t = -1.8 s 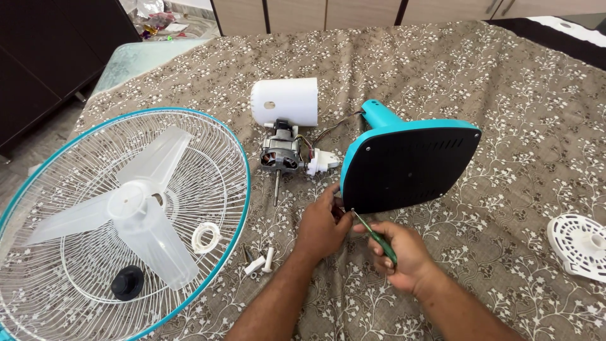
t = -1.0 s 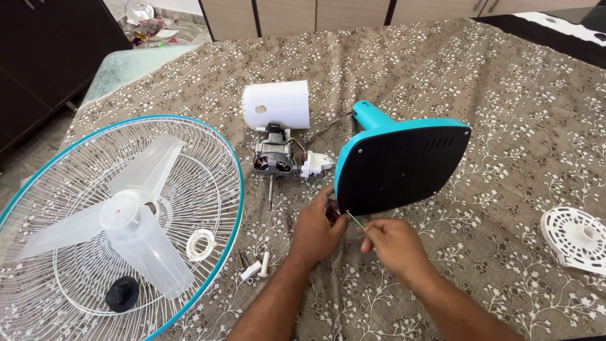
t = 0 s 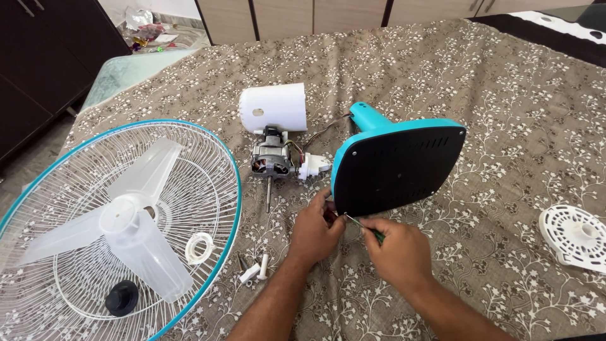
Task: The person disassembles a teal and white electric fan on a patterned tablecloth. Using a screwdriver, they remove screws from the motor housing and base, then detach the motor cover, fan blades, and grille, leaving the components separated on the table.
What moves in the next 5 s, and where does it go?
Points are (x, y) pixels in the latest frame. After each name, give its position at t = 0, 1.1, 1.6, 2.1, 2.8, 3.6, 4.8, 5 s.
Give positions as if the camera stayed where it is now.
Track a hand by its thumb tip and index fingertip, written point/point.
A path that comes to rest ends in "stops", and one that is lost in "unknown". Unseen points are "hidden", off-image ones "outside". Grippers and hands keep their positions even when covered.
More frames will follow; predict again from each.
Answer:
green-handled screwdriver: (373, 232) (362, 250) (363, 249) (362, 249) (366, 243) (372, 235) (368, 242) (360, 250)
right hand: (365, 234)/(363, 227) (363, 249)/(350, 236) (365, 247)/(350, 236) (364, 247)/(350, 238) (359, 235)/(364, 232) (369, 232)/(374, 232) (371, 232)/(356, 238) (367, 253)/(349, 244)

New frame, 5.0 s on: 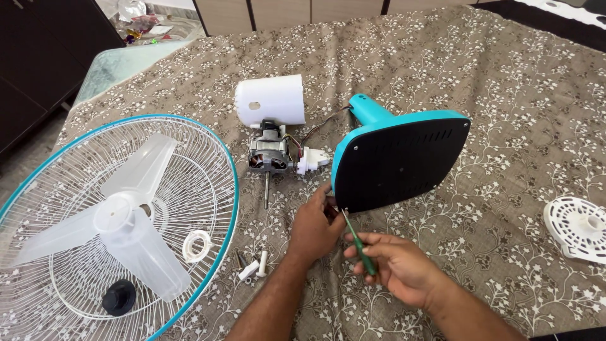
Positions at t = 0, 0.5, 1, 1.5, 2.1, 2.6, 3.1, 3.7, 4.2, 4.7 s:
right hand: (367, 247)/(349, 239) (361, 251)/(347, 241) (361, 250)/(348, 240) (361, 248)/(351, 238) (363, 224)/(346, 236) (351, 228)/(352, 235) (370, 227)/(347, 233) (370, 227)/(353, 230) (369, 234)/(354, 236) (358, 236)/(356, 236)

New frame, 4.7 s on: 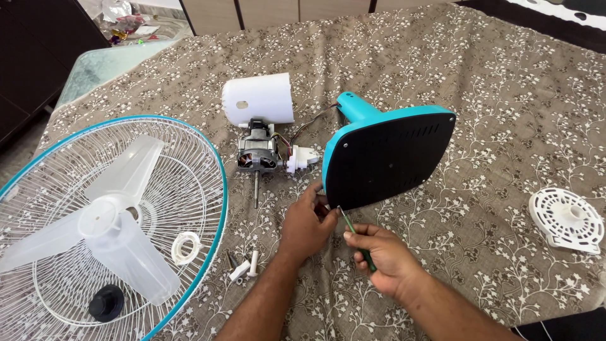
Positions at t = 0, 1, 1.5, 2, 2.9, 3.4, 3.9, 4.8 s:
green-handled screwdriver: (358, 241) (359, 241) (364, 236) (364, 229) (368, 226) (373, 224) (388, 206) (388, 206)
left hand: (337, 213)/(325, 183) (338, 212)/(327, 182) (336, 213)/(325, 184) (335, 212)/(325, 182) (335, 214)/(326, 184) (335, 216)/(328, 186) (322, 209)/(328, 182) (321, 210)/(326, 183)
right hand: (349, 233)/(347, 233) (355, 232)/(345, 228) (365, 222)/(351, 229) (359, 234)/(361, 222) (360, 223)/(364, 222) (367, 230)/(367, 222) (342, 215)/(351, 209) (343, 213)/(343, 207)

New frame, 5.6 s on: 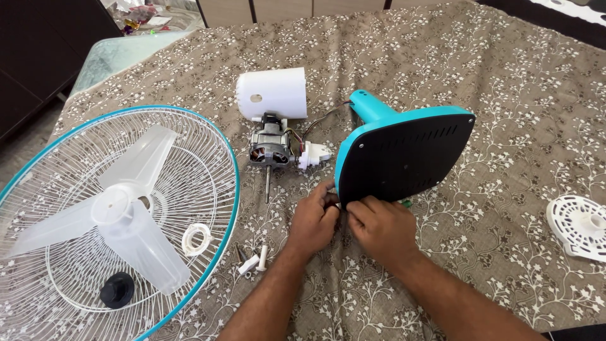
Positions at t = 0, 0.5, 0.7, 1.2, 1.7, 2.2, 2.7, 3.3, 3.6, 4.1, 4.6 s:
small silver screw: hidden (350, 209) (350, 210) (346, 207) (346, 207) (346, 207) (349, 209) (349, 211) (350, 211) (352, 212) (333, 227)
left hand: (331, 208)/(337, 181) (333, 208)/(338, 181) (333, 207)/(338, 183) (333, 207)/(339, 181) (334, 207)/(339, 180) (334, 208)/(338, 181) (334, 206)/(338, 181) (332, 205)/(337, 181) (333, 206)/(337, 180) (327, 210)/(314, 187) (327, 231)/(328, 227)
right hand: (353, 212)/(353, 205) (350, 212)/(356, 207) (353, 212)/(357, 206) (348, 211)/(354, 210) (350, 211)/(353, 204) (348, 212)/(353, 213) (349, 211)/(353, 206) (350, 215)/(355, 206) (351, 213)/(354, 206) (351, 215)/(358, 206) (336, 233)/(348, 214)

